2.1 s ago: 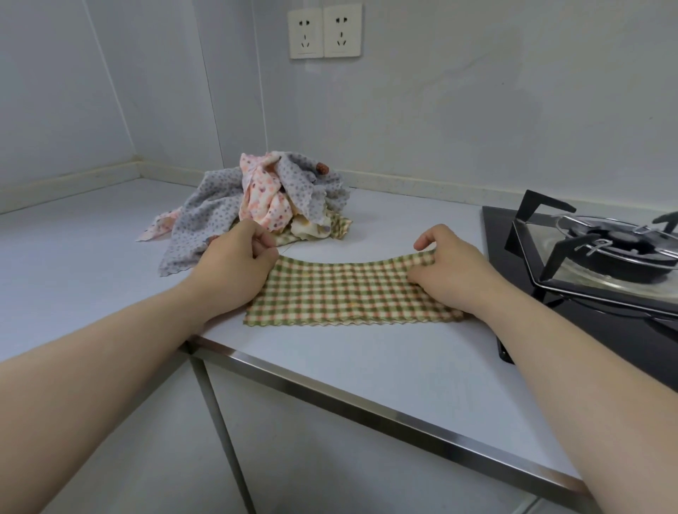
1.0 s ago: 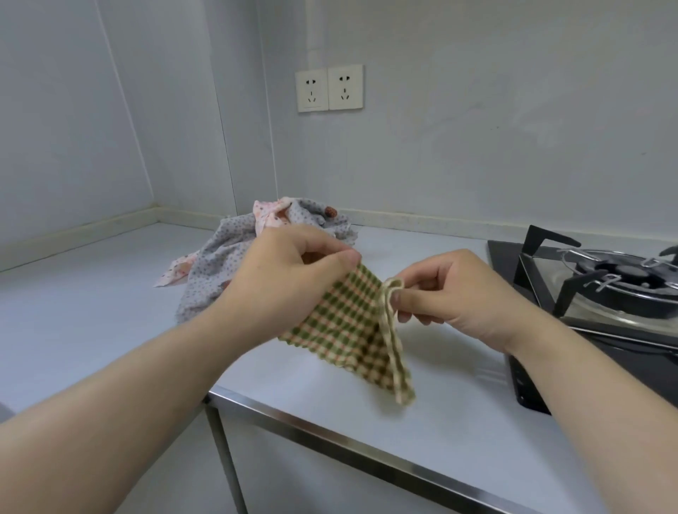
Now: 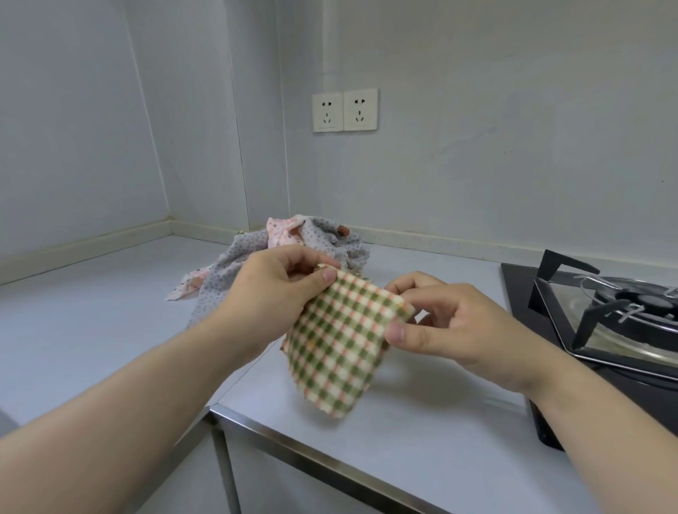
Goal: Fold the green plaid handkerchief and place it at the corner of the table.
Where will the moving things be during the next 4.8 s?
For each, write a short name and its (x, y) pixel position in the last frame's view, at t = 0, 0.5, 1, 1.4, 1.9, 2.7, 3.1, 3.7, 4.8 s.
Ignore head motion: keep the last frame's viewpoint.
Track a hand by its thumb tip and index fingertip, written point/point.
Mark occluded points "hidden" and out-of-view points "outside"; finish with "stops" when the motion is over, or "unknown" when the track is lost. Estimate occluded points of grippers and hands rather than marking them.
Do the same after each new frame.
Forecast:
green plaid handkerchief: (341, 339) (357, 332) (360, 327) (383, 331) (421, 318) (426, 323) (410, 316) (383, 306) (394, 295)
left hand: (333, 271)/(338, 269) (328, 270)/(337, 253) (321, 263)/(333, 266) (340, 280)/(347, 284) (377, 268)/(391, 299) (376, 271)/(382, 295) (353, 275)/(366, 297) (323, 276)/(338, 291) (337, 275)/(346, 292)
right hand: (387, 333)/(377, 332) (386, 298)/(396, 323) (390, 292)/(406, 277) (417, 271)/(407, 288) (459, 261)/(451, 277) (467, 264)/(459, 297) (452, 268)/(438, 295) (413, 348)/(406, 286) (428, 302)/(407, 288)

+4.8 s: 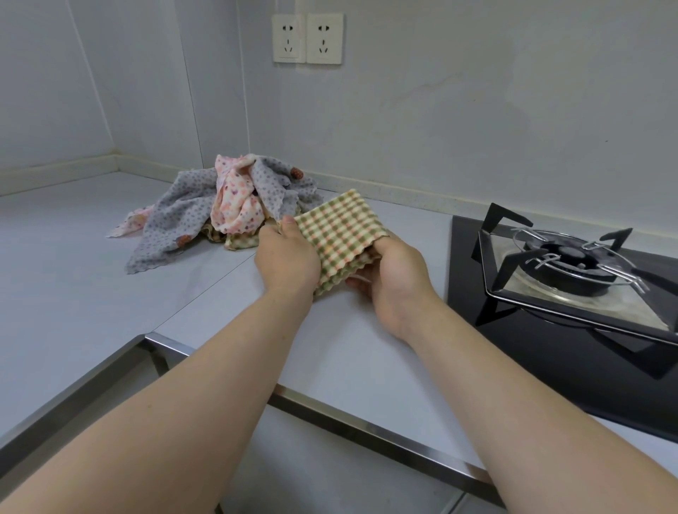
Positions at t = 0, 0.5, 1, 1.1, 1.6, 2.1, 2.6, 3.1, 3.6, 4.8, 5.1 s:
green plaid handkerchief: (337, 237) (345, 241) (336, 239) (334, 239) (326, 241) (358, 259) (356, 259) (406, 216) hidden hidden hidden
left hand: (282, 216)/(292, 234) (297, 211)/(303, 232) (278, 214)/(290, 232) (274, 215)/(286, 233) (264, 217)/(280, 234) (313, 204)/(317, 222) (313, 213)/(315, 236) (360, 187)/(355, 209) outside outside outside
right hand: (367, 244)/(347, 230) (378, 236)/(372, 222) (378, 254)/(354, 251) (373, 253)/(349, 251) (368, 265)/(344, 246) (387, 216)/(369, 250) (400, 217)/(392, 249) (451, 219)/(436, 245) unknown

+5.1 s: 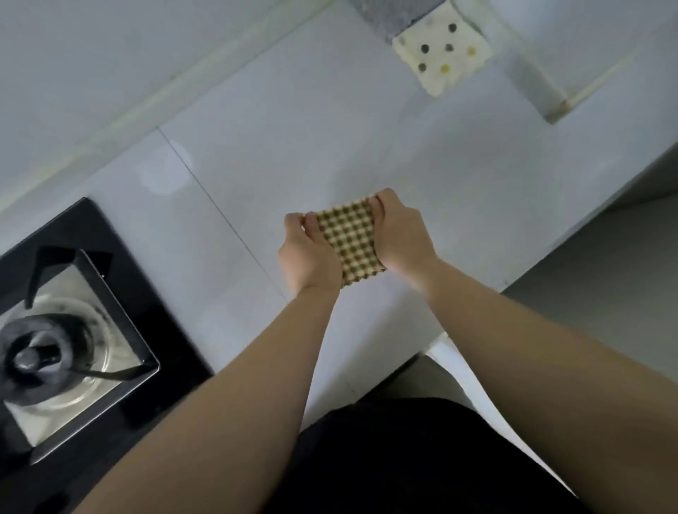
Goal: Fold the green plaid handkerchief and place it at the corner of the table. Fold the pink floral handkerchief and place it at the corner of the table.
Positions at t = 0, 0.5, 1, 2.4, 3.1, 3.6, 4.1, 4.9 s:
green plaid handkerchief: (350, 242) (476, 91) (493, 72) (465, 107) hidden hidden hidden hidden
left hand: (302, 213)/(309, 223) (422, 100)/(422, 123) (435, 147)/(444, 129) (308, 283)/(316, 276) outside outside outside outside
right hand: (380, 193)/(372, 210) (488, 64)/(486, 84) (475, 136)/(478, 121) (336, 245)/(328, 255) outside outside outside outside

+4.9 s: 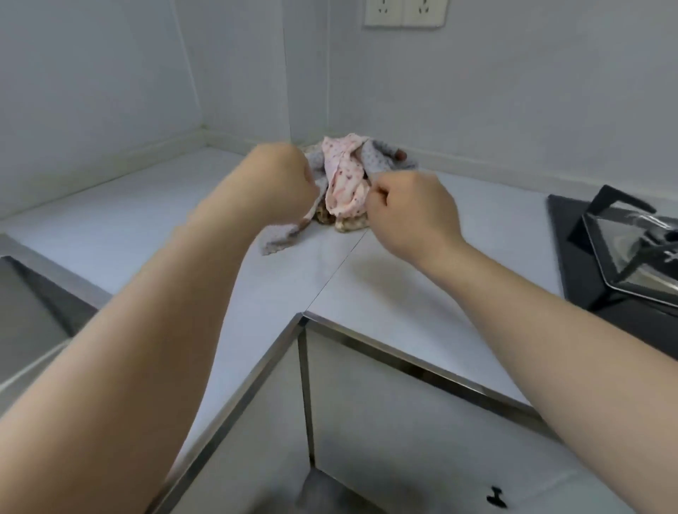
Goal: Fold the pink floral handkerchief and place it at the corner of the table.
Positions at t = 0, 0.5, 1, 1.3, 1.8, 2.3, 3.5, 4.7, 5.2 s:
pink floral handkerchief: (344, 178) (344, 178) (343, 178) (342, 166) (357, 167) (360, 202) (377, 229) (362, 281) (360, 264)
left hand: (303, 180)/(297, 198) (321, 203)/(337, 194) (311, 211)/(326, 196) (319, 190)/(342, 183) (324, 136)/(354, 127) (313, 125)/(299, 143) (327, 166)/(345, 160) (310, 231)/(300, 230) (296, 217)/(302, 207)
right hand: (381, 190)/(379, 209) (389, 205)/(376, 215) (365, 203)/(357, 198) (349, 150)/(350, 155) (369, 95)/(374, 93) (364, 132)/(378, 131) (418, 161)/(407, 167) (431, 200)/(426, 208) (428, 186)/(426, 186)

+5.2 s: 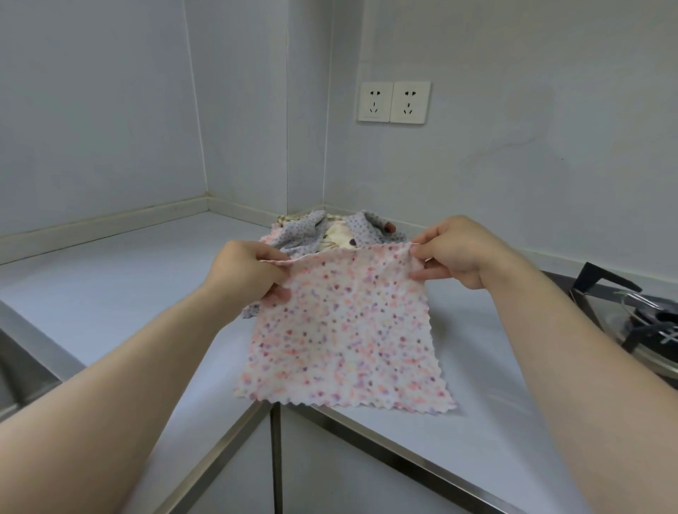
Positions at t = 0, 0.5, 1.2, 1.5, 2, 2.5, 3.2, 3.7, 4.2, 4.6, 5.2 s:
pink floral handkerchief: (345, 331) (349, 337) (343, 346) (346, 348) (345, 347) (348, 349) (347, 346) (342, 346) (347, 346) (346, 337) (356, 325)
left hand: (281, 278)/(287, 269) (278, 286)/(285, 279) (251, 355)/(260, 354) (254, 354)/(262, 354) (255, 351)/(258, 358) (310, 327)/(297, 332) (333, 337)/(303, 308) (271, 305)/(275, 317) (275, 300)/(281, 299) (266, 294)/(268, 290) (337, 271)/(359, 266)
right hand: (414, 254)/(412, 254) (417, 309)/(409, 303) (423, 361)/(419, 374) (425, 355)/(426, 373) (424, 362)/(431, 378) (395, 333)/(403, 344) (370, 333)/(388, 311) (410, 322)/(415, 330) (406, 329)/(404, 319) (408, 300)/(419, 309) (377, 289)/(396, 265)

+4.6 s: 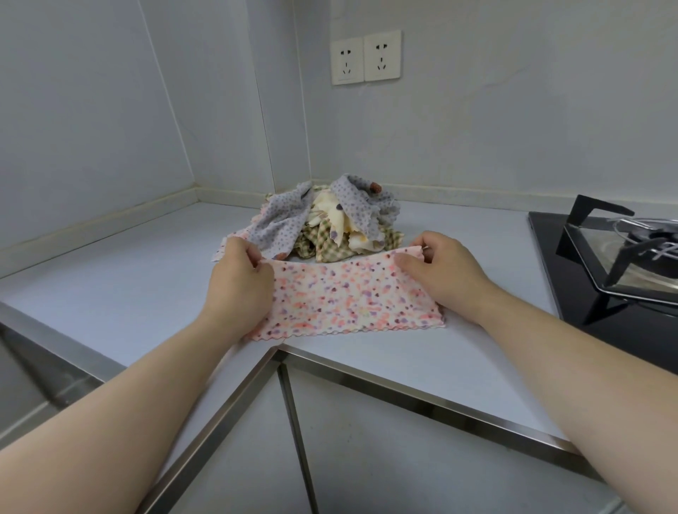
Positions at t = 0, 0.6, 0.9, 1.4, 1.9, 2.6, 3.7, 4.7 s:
pink floral handkerchief: (341, 297) (344, 279) (341, 279) (336, 283) (330, 275) (321, 296) (335, 289) (330, 268)
left hand: (258, 265)/(259, 261) (318, 229)/(338, 221) (346, 229)/(347, 219) (328, 222)/(333, 221) (319, 225)/(330, 218) (306, 239)/(311, 235) (294, 243)/(311, 248) (305, 207)/(300, 232)
right hand: (397, 254)/(409, 260) (360, 242)/(377, 216) (384, 254)/(370, 219) (376, 242)/(372, 222) (347, 268)/(351, 266) (348, 262)/(365, 294) (361, 245)/(375, 249) (367, 236)/(375, 225)

